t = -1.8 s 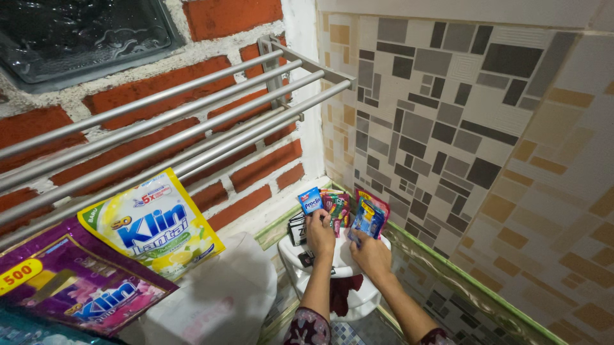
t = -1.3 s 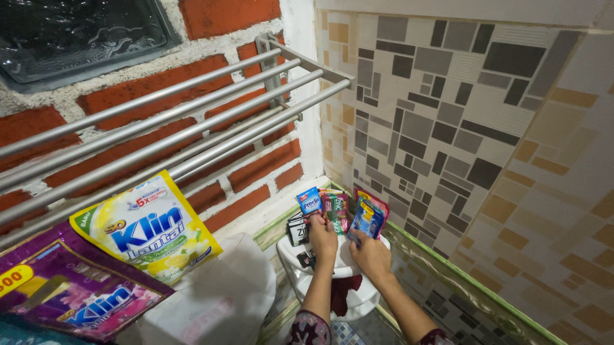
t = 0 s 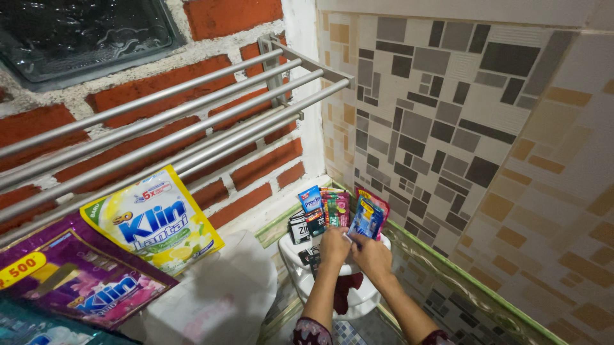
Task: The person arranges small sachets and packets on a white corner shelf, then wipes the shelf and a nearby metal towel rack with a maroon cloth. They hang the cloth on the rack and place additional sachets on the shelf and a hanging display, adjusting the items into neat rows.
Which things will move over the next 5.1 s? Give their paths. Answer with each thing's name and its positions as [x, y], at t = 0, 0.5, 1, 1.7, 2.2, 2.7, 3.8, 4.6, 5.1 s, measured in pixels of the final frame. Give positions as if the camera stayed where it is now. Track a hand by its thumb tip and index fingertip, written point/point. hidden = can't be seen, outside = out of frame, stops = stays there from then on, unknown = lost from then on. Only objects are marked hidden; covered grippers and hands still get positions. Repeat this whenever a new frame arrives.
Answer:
black and white Zinc sachet strip: [310, 257] [310, 257] [317, 263] [316, 247] [319, 243] [309, 226] stops
left hand: [345, 237]/[347, 230] [327, 237]/[331, 229] [306, 250]/[304, 242] [307, 244]/[302, 239] [314, 257]/[309, 246] [301, 232]/[296, 232] [302, 230]/[298, 233] [295, 226]/[297, 221] [295, 232]/[290, 227]
right hand: [353, 244]/[352, 235] [350, 250]/[350, 243] [320, 260]/[328, 250] [329, 245]/[332, 246] [332, 237]/[332, 237] [326, 228]/[329, 227] [319, 234]/[315, 227] stops

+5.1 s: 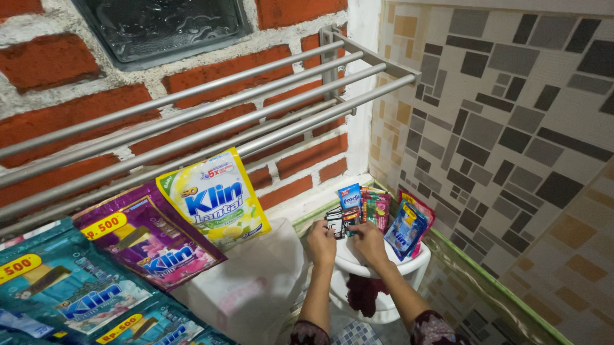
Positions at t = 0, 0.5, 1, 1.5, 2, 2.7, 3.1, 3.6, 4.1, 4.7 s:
left hand: [333, 230]/[328, 225] [340, 236]/[325, 218] [340, 236]/[325, 218] [339, 236]/[329, 225] [352, 260]/[349, 253] [360, 279]/[358, 278] [361, 284]/[356, 279] [369, 307]/[364, 286] [368, 306]/[363, 291] [357, 306]/[356, 294]
right hand: [356, 236]/[351, 228] [357, 236]/[348, 226] [358, 235]/[350, 228] [365, 247]/[355, 240] [374, 266]/[369, 264] [376, 301]/[373, 302] [373, 295]/[375, 272] [378, 303]/[373, 286] [367, 305]/[372, 286] [368, 299]/[368, 277]

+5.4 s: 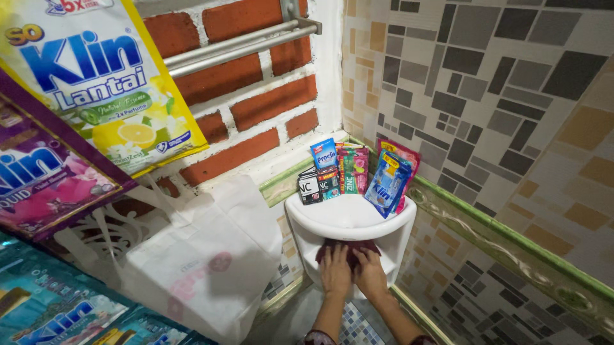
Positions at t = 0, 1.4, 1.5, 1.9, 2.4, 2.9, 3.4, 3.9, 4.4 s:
maroon cloth: [350, 252] [389, 247] [389, 249] [357, 243] [359, 250] [344, 205] [338, 224] [341, 223] [315, 224]
left hand: [347, 259]/[345, 242] [366, 249]/[378, 245] [359, 252]/[371, 248] [344, 257]/[359, 250] [346, 259]/[360, 254] [330, 257]/[339, 253] [316, 250]/[324, 249] [313, 248]/[321, 245] [311, 250]/[322, 246]
right hand: [358, 265]/[356, 249] [395, 227]/[407, 215] [393, 229]/[405, 218] [351, 255]/[349, 241] [358, 247]/[361, 235] [338, 220]/[335, 208] [331, 216]/[331, 200] [331, 217]/[326, 210] [296, 221]/[287, 204]

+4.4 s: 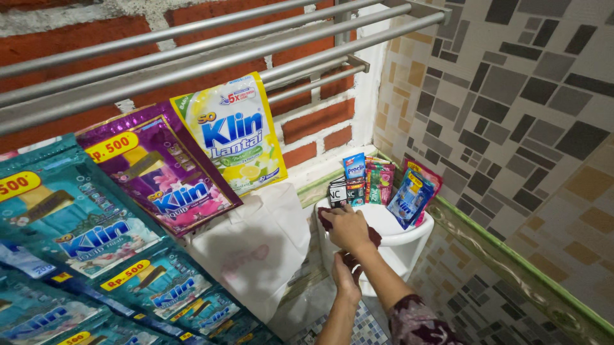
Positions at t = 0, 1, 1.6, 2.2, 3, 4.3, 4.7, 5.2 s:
maroon cloth: [349, 233] [372, 250] [345, 241] [329, 242] [331, 262] [413, 284] [430, 247] [416, 275]
left hand: [339, 254]/[349, 251] [355, 263]/[364, 260] [333, 275]/[343, 274] [320, 282]/[330, 280] [320, 281]/[330, 272] [354, 288]/[365, 287] [358, 291]/[369, 289] [353, 294]/[364, 292]
right hand: [332, 229]/[324, 212] [369, 247]/[364, 232] [330, 244]/[327, 228] [310, 241]/[310, 225] [321, 278]/[318, 264] [408, 297]/[410, 274] [429, 261]/[433, 240] [415, 286]/[417, 265]

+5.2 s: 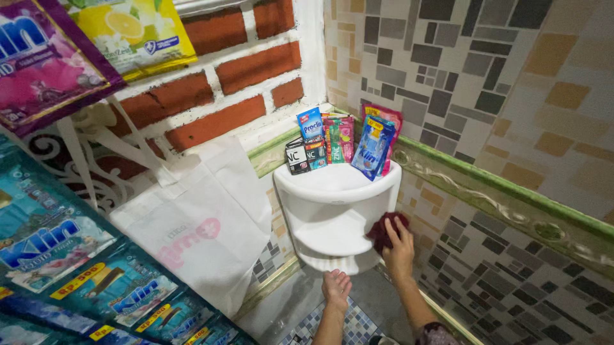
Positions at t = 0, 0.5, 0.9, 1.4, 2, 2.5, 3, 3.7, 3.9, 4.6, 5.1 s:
maroon cloth: [387, 231] [365, 262] [357, 264] [343, 268] [317, 264] [313, 266] [368, 274] [364, 258] [353, 264] [350, 209] [349, 215]
left hand: [326, 268]/[338, 266] [330, 267]/[344, 264] [323, 271]/[336, 269] [317, 271]/[328, 272] [296, 279]/[310, 272] [300, 273]/[317, 269] [333, 269]/[355, 274] [347, 247]/[372, 254] [341, 246]/[360, 254] [330, 218]/[350, 203] [319, 216]/[322, 213]
right hand: [388, 244]/[386, 219] [371, 265]/[375, 247] [360, 267]/[358, 247] [348, 270]/[343, 251] [304, 282]/[301, 263] [313, 285]/[304, 272] [372, 280]/[364, 271] [366, 243]/[367, 238] [357, 240]/[354, 237] [353, 224]/[344, 205] [336, 180]/[330, 177]

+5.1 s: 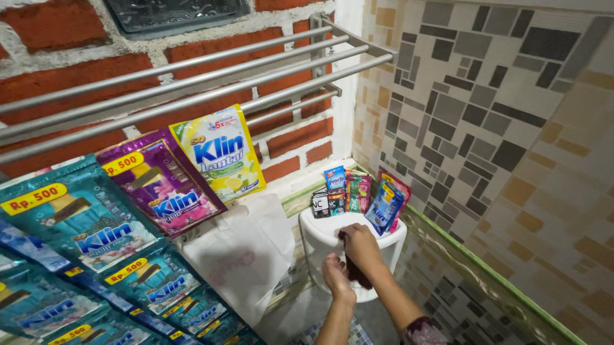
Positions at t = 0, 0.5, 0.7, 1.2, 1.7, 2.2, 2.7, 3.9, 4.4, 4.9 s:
maroon cloth: [355, 266] [350, 263] [351, 257] [359, 269] [349, 268] [348, 266] [352, 271] [344, 264] [350, 262] [342, 262]
left hand: [331, 258]/[334, 254] [330, 258]/[341, 248] [336, 257]/[345, 249] [334, 254]/[350, 251] [328, 245]/[339, 239] [327, 248]/[338, 242] [331, 253]/[343, 245] [332, 256]/[351, 251] [335, 262]/[355, 257] [328, 261]/[349, 252]
right hand: [348, 236]/[344, 232] [339, 243]/[339, 237] [341, 238]/[340, 230] [349, 240]/[349, 231] [338, 229]/[350, 217] [333, 231]/[340, 225] [336, 237]/[338, 236] [331, 250]/[330, 233] [347, 257]/[343, 242] [341, 279]/[336, 249]

